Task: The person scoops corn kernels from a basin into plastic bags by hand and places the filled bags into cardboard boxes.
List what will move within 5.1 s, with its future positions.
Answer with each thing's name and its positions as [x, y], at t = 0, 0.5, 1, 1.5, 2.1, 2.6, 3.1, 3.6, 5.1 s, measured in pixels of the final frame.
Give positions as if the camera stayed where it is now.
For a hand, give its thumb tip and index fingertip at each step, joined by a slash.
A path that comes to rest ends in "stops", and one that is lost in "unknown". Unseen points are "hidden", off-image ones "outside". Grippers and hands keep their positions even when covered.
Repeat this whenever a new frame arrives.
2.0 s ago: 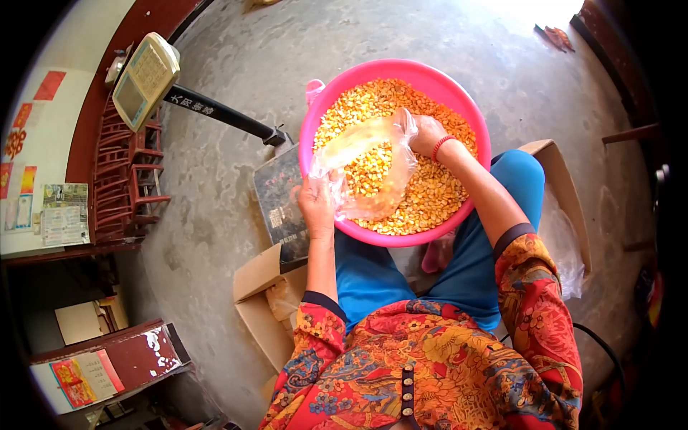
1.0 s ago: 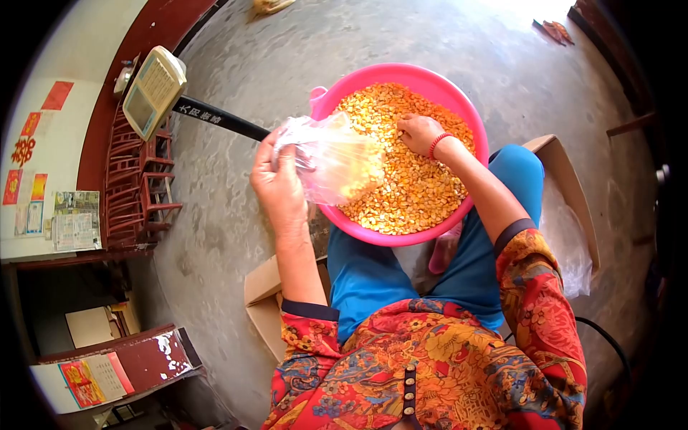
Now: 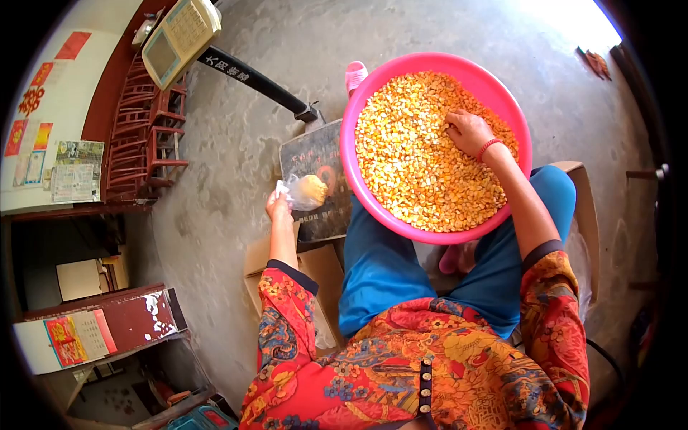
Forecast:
clear plastic bag of corn kernels: [306, 191] [308, 198] [308, 198] [308, 198] [308, 198] [308, 198] [308, 198] [309, 199] [289, 200]
left hand: [282, 189]/[280, 186] [273, 182]/[260, 176] [362, 197]/[354, 187] [366, 198]/[358, 188] [365, 198]/[357, 188] [364, 198]/[356, 191] [308, 211]/[293, 210] [288, 202]/[267, 208] [258, 192]/[260, 191]
right hand: [451, 129]/[452, 124] [450, 128]/[452, 123] [452, 129]/[452, 124] [462, 118]/[461, 117] [452, 127]/[449, 126] stops

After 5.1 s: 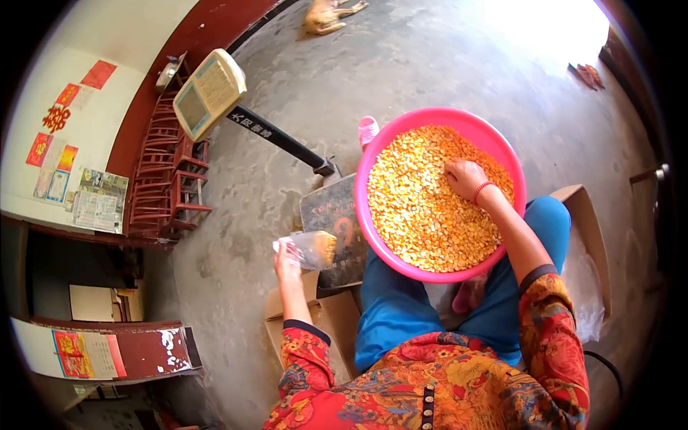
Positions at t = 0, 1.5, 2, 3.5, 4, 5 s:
clear plastic bag of corn kernels: [308, 249] [414, 195] [422, 217] [434, 205] stops
left hand: [281, 241]/[282, 240] [367, 178]/[368, 156] [399, 221]/[393, 212] [386, 206]/[399, 202] [394, 203]/[405, 197] [394, 216]/[396, 206]
right hand: [450, 174]/[451, 175] [428, 196]/[413, 194] [433, 192]/[432, 189] [448, 171]/[444, 167] [452, 115]/[440, 123] [446, 162]/[440, 145]

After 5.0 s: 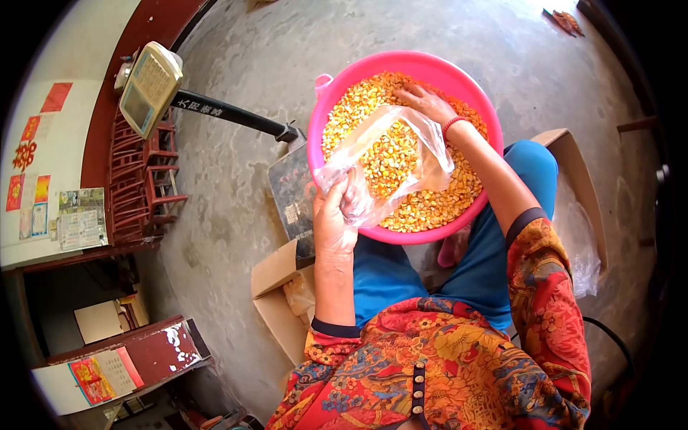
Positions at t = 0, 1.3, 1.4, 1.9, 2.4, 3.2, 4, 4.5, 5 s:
clear plastic bag of corn kernels: [387, 161] [373, 170] [373, 169] [396, 144] [356, 156] [277, 216] [299, 231] stops
left hand: [344, 178]/[346, 167] [324, 162]/[332, 147] [323, 164]/[330, 148] [424, 175]/[383, 135] [321, 128]/[320, 122] [255, 214]/[256, 210] [303, 259]/[312, 258] [340, 248]/[355, 248] [335, 250]/[338, 245]
right hand: [406, 110]/[397, 92] [345, 130]/[343, 133] [358, 149]/[351, 151] [405, 90]/[399, 90] [416, 85]/[411, 87] [417, 95]/[411, 97] stops

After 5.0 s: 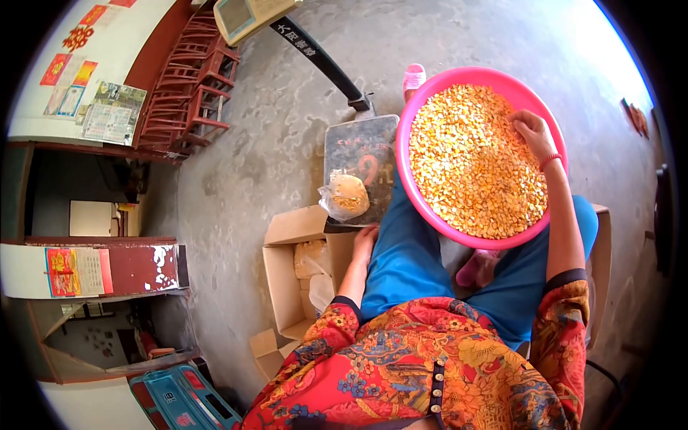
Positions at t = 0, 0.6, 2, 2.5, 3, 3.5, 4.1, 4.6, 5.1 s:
clear plastic bag of corn kernels: [345, 197] [351, 196] [348, 196] [347, 194] [347, 192] [345, 193] [349, 193] [328, 167] [485, 139]
left hand: [376, 226]/[378, 223] [337, 185]/[324, 190] [332, 206]/[332, 206] [310, 199]/[308, 195] [313, 204]/[302, 194] [323, 208]/[311, 201] [338, 183]/[326, 183] [283, 143]/[272, 132] [403, 94]/[387, 60]
right hand: [515, 121]/[510, 122] [516, 123]/[509, 122] [513, 123]/[507, 121] [512, 124]/[505, 123] [510, 123]/[505, 122] [509, 122]/[505, 122] [512, 123]/[506, 123] [513, 120]/[506, 119] [519, 109]/[512, 107]

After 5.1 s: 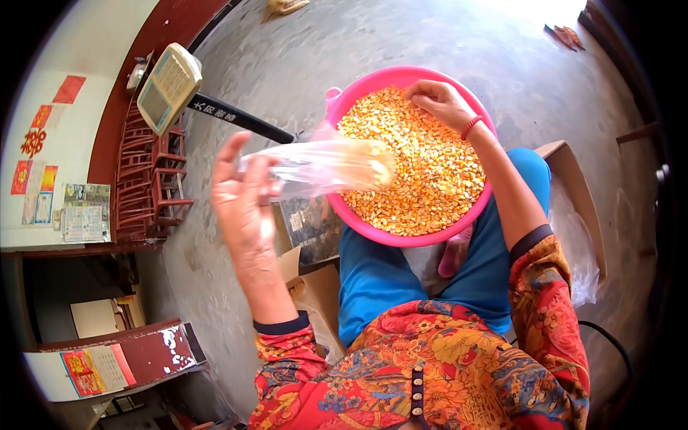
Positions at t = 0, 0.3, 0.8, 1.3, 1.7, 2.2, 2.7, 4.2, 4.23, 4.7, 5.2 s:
clear plastic bag of corn kernels: [333, 167] [389, 173] [366, 191] [399, 167] [398, 172] [384, 179] [385, 173] [368, 162] [365, 160] [357, 164] [361, 172]
left hand: [263, 157]/[246, 132] [354, 168]/[347, 136] [328, 189]/[317, 150] [363, 196]/[350, 152] [348, 186]/[340, 153] [335, 180]/[327, 150] [332, 154]/[322, 121] [332, 143]/[312, 110] [329, 143]/[308, 108] [345, 135]/[339, 99] [389, 193]/[363, 154]
right hand: [414, 98]/[407, 98] [386, 123]/[369, 128] [367, 184]/[373, 180] [370, 179]/[368, 181] [371, 194]/[363, 177] [370, 187]/[371, 179] [361, 170]/[358, 176] [406, 87]/[398, 92] [407, 87]/[399, 92] [391, 142]/[370, 122] [401, 167]/[387, 153]

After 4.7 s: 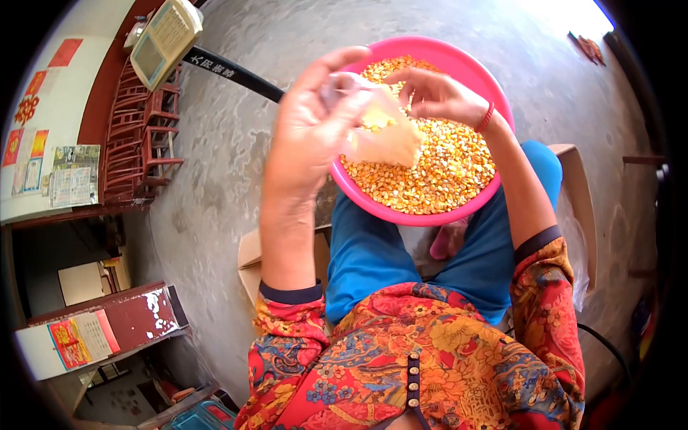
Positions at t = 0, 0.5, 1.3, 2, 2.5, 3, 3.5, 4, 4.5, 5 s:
clear plastic bag of corn kernels: [378, 129] [372, 139] [374, 152] [240, 290] [268, 311] [279, 300] [279, 300] [279, 300] hidden hidden
left hand: [370, 93]/[366, 53] [405, 166]/[382, 119] [369, 151]/[360, 130] [239, 282]/[241, 278] [274, 305]/[276, 305] [321, 299]/[311, 298] [293, 295]/[294, 290] [323, 283]/[326, 279] [297, 280]/[290, 275] [296, 171]/[288, 156]
right hand: [410, 112]/[389, 87] [416, 141]/[402, 123] [388, 125]/[371, 108] [439, 89]/[433, 85] [458, 95]/[453, 90] [434, 88]/[429, 83] [429, 98]/[424, 93] [428, 113]/[424, 107] [530, 112]/[524, 107] [552, 239]/[551, 238]

